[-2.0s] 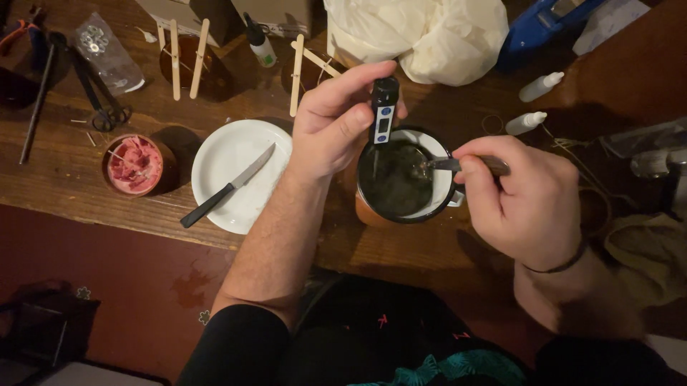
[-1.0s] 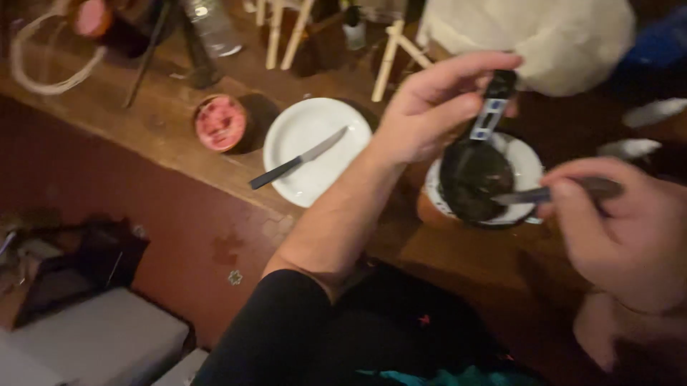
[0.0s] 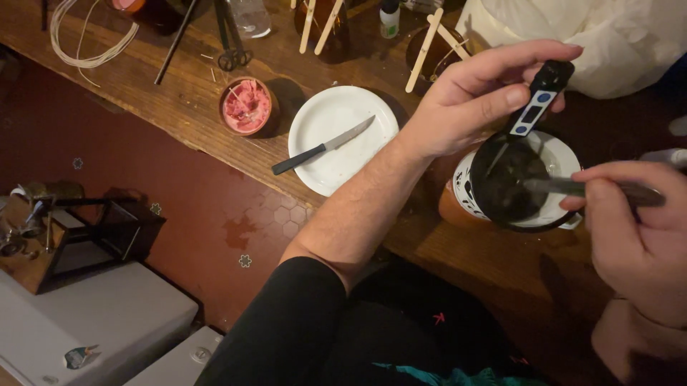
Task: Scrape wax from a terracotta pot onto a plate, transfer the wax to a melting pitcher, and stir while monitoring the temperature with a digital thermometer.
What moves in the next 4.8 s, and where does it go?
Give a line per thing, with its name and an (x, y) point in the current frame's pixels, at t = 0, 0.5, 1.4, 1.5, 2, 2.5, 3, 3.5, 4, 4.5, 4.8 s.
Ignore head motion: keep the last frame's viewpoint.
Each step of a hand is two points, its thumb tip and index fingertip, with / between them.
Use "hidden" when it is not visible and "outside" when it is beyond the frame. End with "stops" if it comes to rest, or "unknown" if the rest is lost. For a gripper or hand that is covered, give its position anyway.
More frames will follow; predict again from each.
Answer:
digital probe thermometer: (532, 114) (532, 114) (523, 115) stops
metal spoon: (582, 189) (581, 185) (597, 196) (602, 187) (572, 208) (586, 197) (591, 191) (567, 211) (584, 180) (600, 180) (574, 187)
left hand: (524, 97)/(565, 51) (523, 97)/(565, 51) (513, 96)/(553, 52) stops
right hand: (602, 177)/(583, 175) (604, 174)/(584, 175) (622, 182)/(599, 179) (628, 175)/(608, 173) (591, 198)/(572, 193) (607, 189)/(588, 184) (614, 181)/(595, 178) (584, 199)/(567, 196) (606, 171)/(586, 167) (624, 166)/(603, 165) (594, 174)/(569, 176)

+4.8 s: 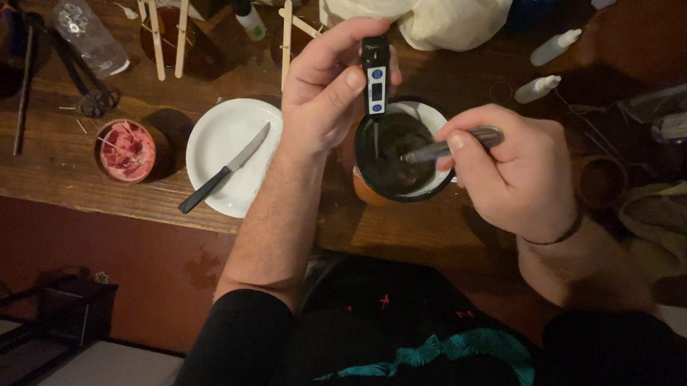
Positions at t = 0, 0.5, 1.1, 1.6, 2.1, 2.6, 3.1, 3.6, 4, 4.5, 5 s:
digital probe thermometer: (377, 91) (377, 92) (376, 92) (376, 92) (377, 92) (378, 92) (377, 91) (374, 89) (390, 79) (376, 68) (376, 75)
metal spoon: (447, 148) (451, 136) (448, 143) (444, 140) (453, 134) (465, 133) (457, 151) (466, 132) stops
left hand: (358, 78)/(381, 24) (358, 79)/(381, 25) (357, 78)/(382, 25) (358, 79)/(381, 24) (358, 78)/(382, 24) (359, 77)/(382, 24) (358, 79)/(382, 23) (359, 77)/(376, 24) (369, 66)/(383, 16) (363, 50)/(359, 25) unknown
right hand: (460, 130)/(442, 138) (468, 121)/(451, 125) (463, 126)/(446, 129) (463, 125)/(446, 128) (471, 120)/(454, 123) (482, 116)/(464, 119) (470, 135)/(455, 136) (498, 189)/(528, 165) (431, 272)/(433, 288) (451, 249)/(452, 260) (561, 376)/(562, 384)

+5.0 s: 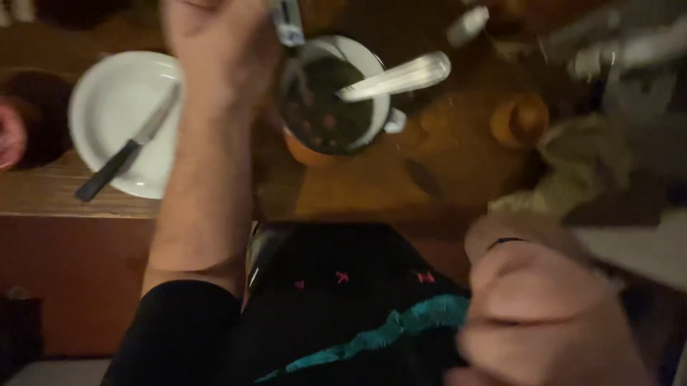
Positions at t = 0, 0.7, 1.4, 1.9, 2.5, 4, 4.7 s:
metal spoon: (394, 80) (384, 116) (390, 106) (384, 108) (389, 103) (384, 96) (414, 62)
right hand: (498, 308)/(499, 315) (402, 101)/(378, 105) (411, 85)/(388, 94) (400, 86)/(377, 98) (404, 77)/(381, 92) (397, 67)/(373, 82) (426, 40)/(404, 51)

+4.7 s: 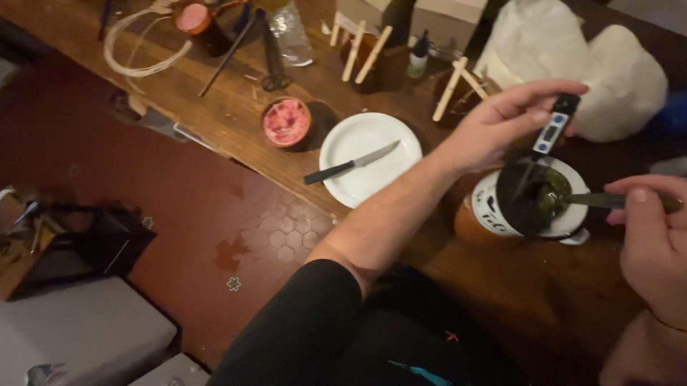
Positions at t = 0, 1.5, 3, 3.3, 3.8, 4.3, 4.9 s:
metal spoon: (612, 200) (605, 193) (602, 191) (583, 203) (583, 203) (586, 206) (599, 198)
right hand: (642, 190)/(613, 189) (632, 184)/(603, 184) (627, 182)/(599, 182) (606, 186)/(577, 189) (611, 186)/(579, 190) (614, 187)/(585, 190) (629, 183)/(599, 185)

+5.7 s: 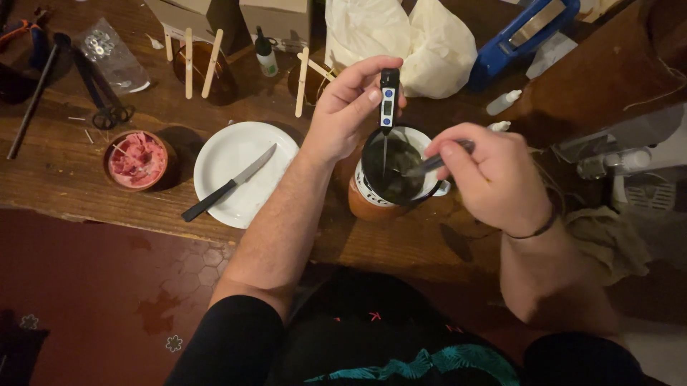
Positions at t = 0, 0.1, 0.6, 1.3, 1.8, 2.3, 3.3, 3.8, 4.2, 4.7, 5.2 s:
metal spoon: (436, 162) (444, 157) (444, 154) (429, 148) (429, 150) (431, 150) (430, 153) (428, 155) (437, 150) (442, 165) (444, 169)
right hand: (445, 142)/(429, 150) (457, 137)/(441, 145) (458, 135)/(440, 142) (445, 135)/(429, 139) (446, 136)/(428, 142) (445, 138)/(428, 142) (446, 140)/(427, 146) (445, 142)/(426, 148) (453, 139)/(436, 143) (453, 149)/(435, 159) (458, 154)/(440, 160)

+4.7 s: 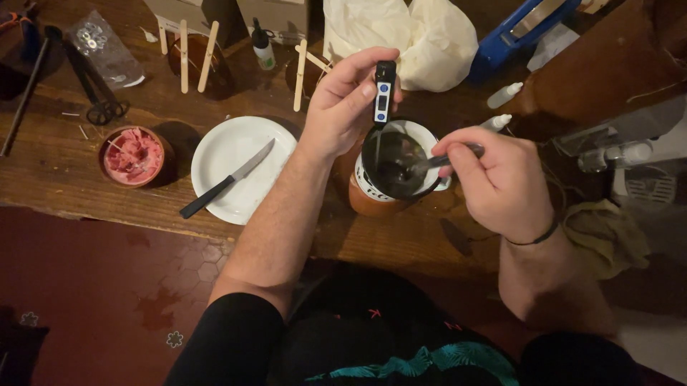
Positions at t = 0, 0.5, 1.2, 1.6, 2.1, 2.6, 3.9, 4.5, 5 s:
metal spoon: (443, 160) (445, 164) (448, 152) (439, 176) (438, 149) (449, 151) (430, 156) stops
right hand: (454, 143)/(436, 154) (459, 149)/(441, 154) (466, 140)/(448, 144) (450, 159)/(432, 166) (457, 138)/(437, 141) (467, 137)/(448, 141) (446, 142)/(426, 147) stops

